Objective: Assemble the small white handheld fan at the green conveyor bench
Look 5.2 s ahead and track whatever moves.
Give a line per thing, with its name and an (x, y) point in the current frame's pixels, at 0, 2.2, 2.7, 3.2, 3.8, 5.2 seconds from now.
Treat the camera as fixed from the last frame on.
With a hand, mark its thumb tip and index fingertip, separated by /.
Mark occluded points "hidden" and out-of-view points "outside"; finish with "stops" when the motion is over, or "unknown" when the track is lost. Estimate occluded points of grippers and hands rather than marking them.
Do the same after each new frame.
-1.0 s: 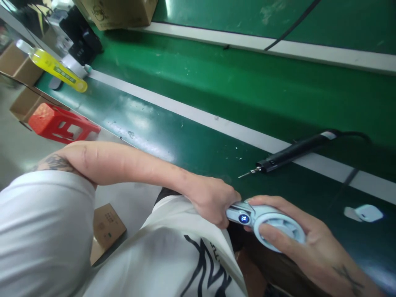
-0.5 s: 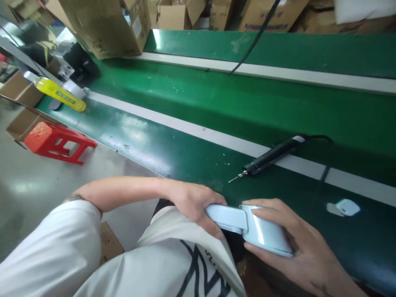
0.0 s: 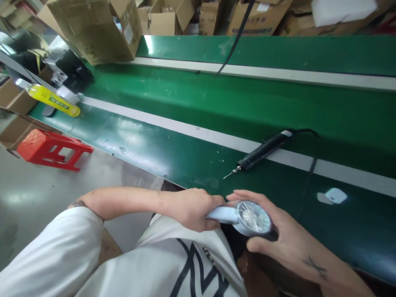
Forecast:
small pale blue-white handheld fan: (236, 216) (253, 219) (255, 208) (252, 209) (220, 201) (212, 210)
left hand: (217, 230)/(219, 214) (219, 223)/(223, 201) (226, 209)/(225, 194) (230, 206)/(228, 182) (232, 176)/(216, 171) (244, 221)/(224, 207)
right hand: (239, 237)/(233, 197) (250, 220)/(261, 213) unknown

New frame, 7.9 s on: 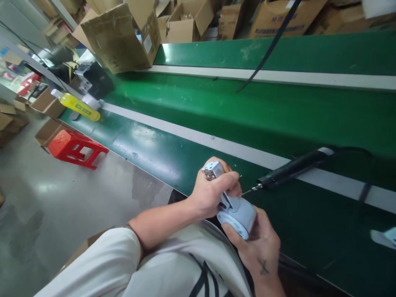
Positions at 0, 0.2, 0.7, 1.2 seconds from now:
small pale blue-white handheld fan: (230, 206) (231, 202) (250, 208) (237, 214)
left hand: (247, 173)/(223, 174) (239, 167)/(218, 170) (269, 179)/(241, 176) (267, 199)/(247, 192)
right hand: (219, 221)/(235, 205) (218, 217)/(245, 204) unknown

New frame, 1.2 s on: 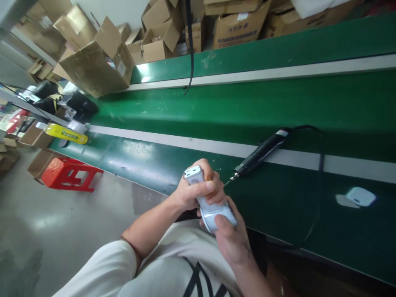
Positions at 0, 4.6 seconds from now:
small pale blue-white handheld fan: (209, 205) (189, 175)
left hand: (216, 184)/(206, 182) (192, 189)/(187, 176)
right hand: (212, 213)/(208, 201) (236, 248)/(232, 228)

